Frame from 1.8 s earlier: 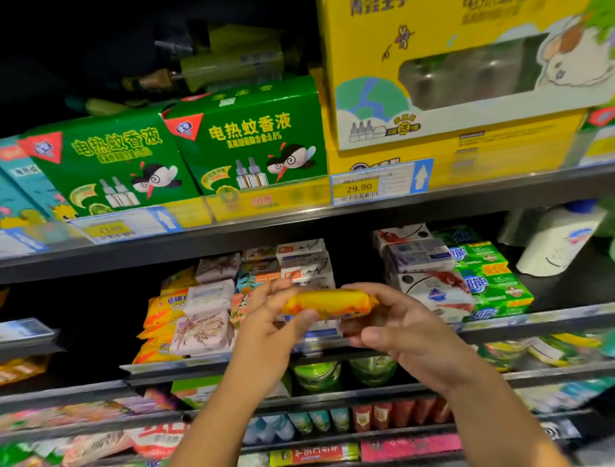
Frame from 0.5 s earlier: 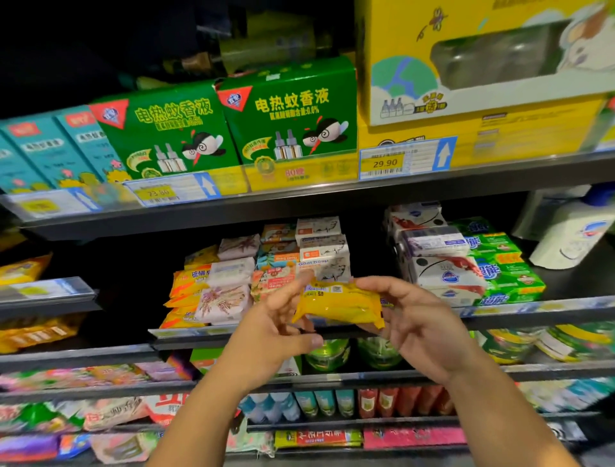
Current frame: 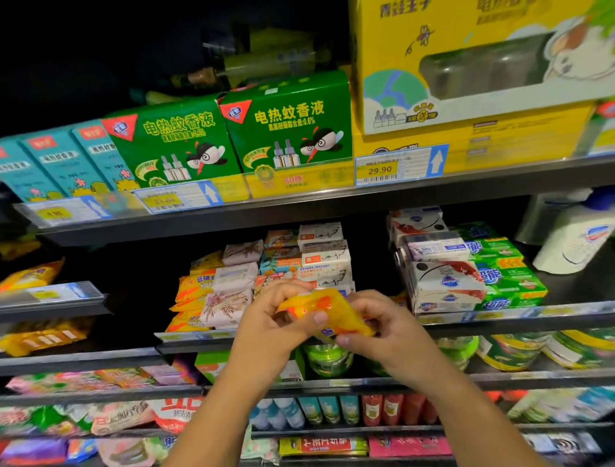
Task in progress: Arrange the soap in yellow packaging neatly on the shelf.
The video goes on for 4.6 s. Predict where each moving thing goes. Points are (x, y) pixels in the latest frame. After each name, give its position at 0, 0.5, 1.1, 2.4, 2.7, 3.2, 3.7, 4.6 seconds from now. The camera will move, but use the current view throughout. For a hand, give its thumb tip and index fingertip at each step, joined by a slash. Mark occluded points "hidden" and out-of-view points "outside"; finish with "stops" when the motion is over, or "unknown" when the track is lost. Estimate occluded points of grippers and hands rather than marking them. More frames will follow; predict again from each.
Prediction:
yellow sulfur soap packet: (325, 314) (360, 317) (356, 334) (184, 300) (180, 299) (186, 295) (195, 296) (185, 297)
yellow sulfur soap packet: hidden hidden hidden (392, 299) (392, 299) hidden hidden (368, 308)
left hand: (335, 315)/(320, 304) (345, 340)/(326, 301) (341, 323)/(335, 315) (191, 312)/(184, 290) (182, 308)/(185, 291) (188, 302)/(190, 281) (194, 303)/(198, 278) (264, 276)/(257, 250)
right hand: (334, 337)/(335, 316) (376, 324)/(373, 305) (368, 315)/(366, 297) (285, 278)/(288, 263) (284, 276)/(300, 253) (289, 275)/(304, 252) (288, 275)/(302, 251) (384, 306)/(372, 298)

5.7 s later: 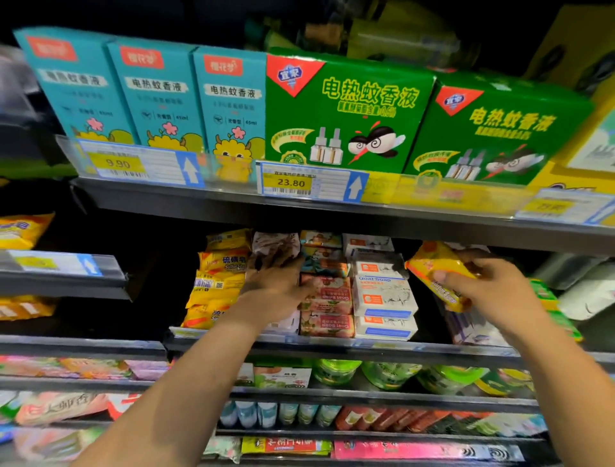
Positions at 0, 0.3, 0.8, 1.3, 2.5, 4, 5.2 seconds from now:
yellow sulfur soap packet: (441, 274) (398, 307) (338, 328) (328, 329) (331, 332) (368, 306) (426, 327)
left hand: (316, 276)/(304, 252) (328, 308)/(340, 263) (326, 325)/(336, 307) (304, 358)/(306, 313) (300, 341)/(313, 304) (340, 309)/(343, 291) (397, 296)/(391, 265)
right hand: (430, 278)/(440, 270) (399, 329)/(398, 292) (357, 319)/(346, 312) (345, 330)/(345, 305) (364, 357)/(346, 305) (404, 281)/(389, 297) (440, 319)/(429, 315)

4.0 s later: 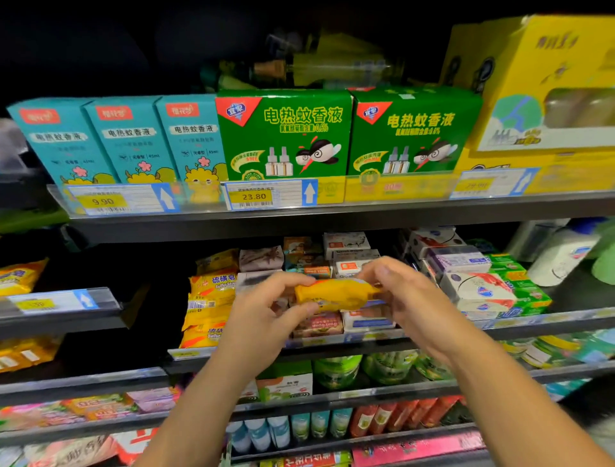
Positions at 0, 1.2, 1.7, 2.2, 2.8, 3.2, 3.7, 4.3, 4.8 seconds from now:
yellow sulfur soap packet: (209, 310) (209, 310) (209, 310) (209, 310) (212, 303) (208, 302) (199, 293) (276, 258) (367, 260)
yellow sulfur soap packet: (336, 293) (407, 313) (416, 314) stops
yellow sulfur soap packet: (213, 285) (213, 285) (213, 285) (213, 285) (213, 285) (210, 277) (214, 265) (338, 252) (423, 275)
left hand: (317, 302)/(315, 285) (375, 287)/(367, 260) (374, 288)/(367, 259) (278, 304)/(280, 298) (207, 302)/(191, 313) (202, 302)/(192, 309) (193, 293)/(182, 301) (266, 251)/(246, 247) (364, 249)/(344, 247)
right hand: (366, 267)/(356, 284) (419, 303)/(410, 301) (415, 286)/(397, 277) (352, 279)/(346, 268) (225, 273)/(219, 262) (218, 282)/(212, 271) (234, 286)/(246, 278) (349, 248)/(348, 253) (427, 271)/(429, 268)

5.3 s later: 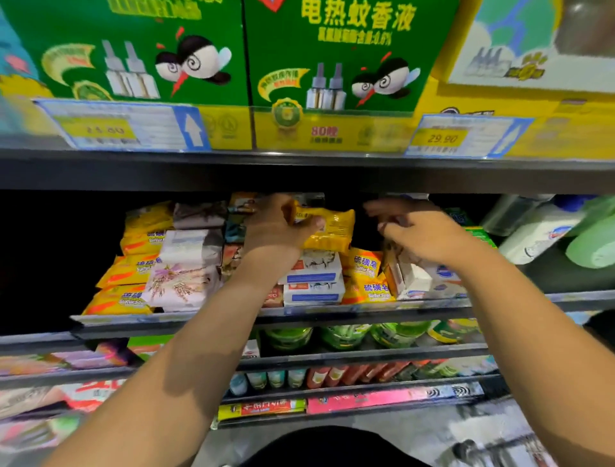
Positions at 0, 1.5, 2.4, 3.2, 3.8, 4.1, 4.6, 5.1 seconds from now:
yellow sulfur soap packet: (324, 228) (353, 253) hidden hidden hidden hidden hidden (355, 243)
yellow sulfur soap packet: (150, 217) (150, 217) (150, 217) (129, 208) (202, 216) (206, 217) (209, 205) (326, 195)
yellow sulfur soap packet: hidden hidden hidden hidden (156, 215) (162, 213) (146, 200) (251, 193)
left hand: (322, 216)/(297, 204) (203, 242)/(206, 248) (137, 270)/(143, 262) (142, 271)/(139, 271) (144, 216)/(130, 214) (151, 210)/(141, 208) (145, 203)/(105, 190) (256, 181)/(245, 173)
right hand: (376, 225)/(376, 236) (356, 256)/(348, 243) (143, 237)/(154, 210) (139, 223)/(131, 206) (196, 237)/(194, 201) (201, 236)/(197, 204) (204, 224)/(202, 195) (320, 215)/(322, 190)

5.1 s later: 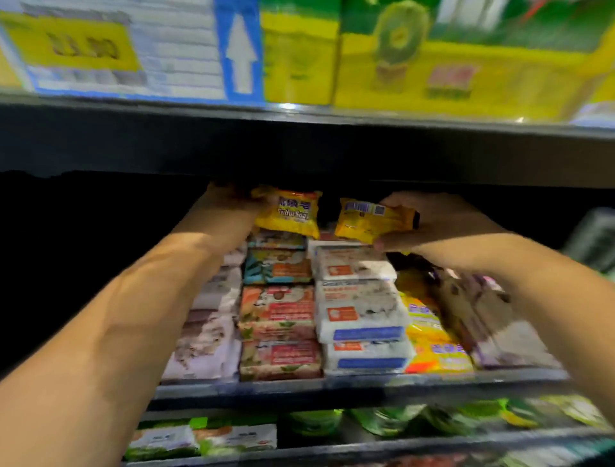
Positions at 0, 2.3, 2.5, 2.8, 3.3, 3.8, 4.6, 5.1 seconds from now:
yellow sulfur soap packet: (287, 212) (411, 252) (415, 257) (415, 257) hidden hidden hidden hidden
yellow sulfur soap packet: (138, 283) (138, 283) (138, 283) (138, 283) (138, 283) (138, 283) (104, 252) (200, 286)
yellow sulfur soap packet: (123, 317) (123, 317) (123, 317) (123, 317) (123, 317) (123, 317) (123, 317) (139, 316)
right hand: (371, 246)/(370, 216) (396, 248)/(392, 234) (409, 233)/(399, 218) (374, 238)/(364, 221) (184, 266)/(185, 250) (138, 271)/(143, 263) (117, 252)/(124, 238) (214, 289)/(217, 262)

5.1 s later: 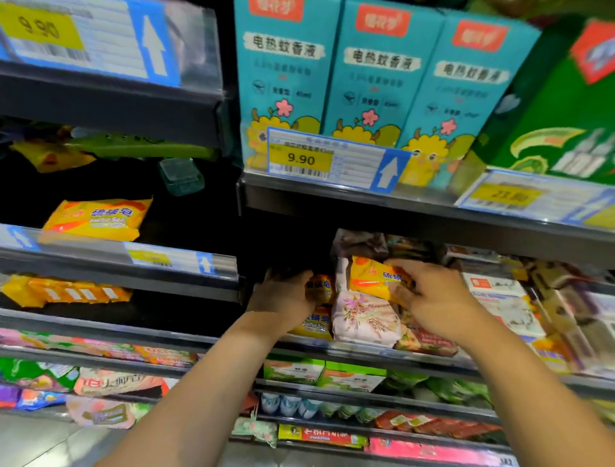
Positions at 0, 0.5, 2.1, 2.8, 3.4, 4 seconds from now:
yellow sulfur soap packet: (378, 278) (380, 277) outside outside (543, 311) (538, 308)
yellow sulfur soap packet: (316, 288) hidden (600, 290) (586, 300) outside outside
left hand: (317, 298)/(314, 265) (304, 297)/(314, 264) (562, 294)/(549, 279) (527, 293)/(536, 283) (541, 303)/(513, 262) (544, 310)/(514, 263)
right hand: (389, 283)/(383, 260) (383, 289)/(389, 257) outside outside (552, 315)/(549, 295) (599, 314)/(596, 306)

